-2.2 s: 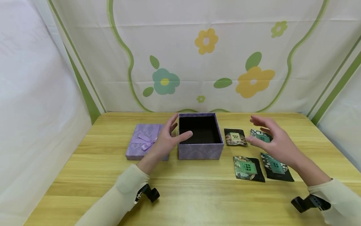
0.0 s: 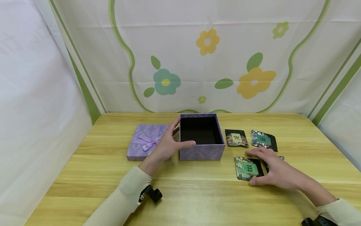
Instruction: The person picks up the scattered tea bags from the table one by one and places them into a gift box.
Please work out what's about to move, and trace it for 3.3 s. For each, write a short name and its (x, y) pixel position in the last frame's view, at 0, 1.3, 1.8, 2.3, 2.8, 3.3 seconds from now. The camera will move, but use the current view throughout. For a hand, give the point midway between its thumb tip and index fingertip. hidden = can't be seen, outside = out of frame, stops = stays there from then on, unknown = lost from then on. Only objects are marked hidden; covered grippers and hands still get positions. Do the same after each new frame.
tea bag with light green label: (248, 169) (248, 167) (247, 161) (249, 149) (246, 138) (237, 129)
right hand: (248, 168) (246, 169) (247, 163) (248, 151) (244, 139) (236, 130)

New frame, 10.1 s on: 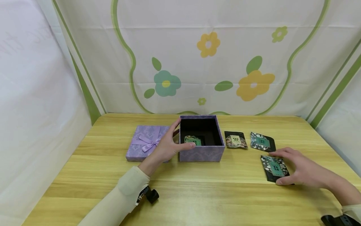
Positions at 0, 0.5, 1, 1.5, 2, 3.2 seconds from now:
tea bag with teal label: (276, 169) (276, 168) (271, 161) (256, 149) (240, 135) (207, 127)
right hand: (273, 169) (274, 169) (270, 162) (254, 150) (238, 136) (204, 127)

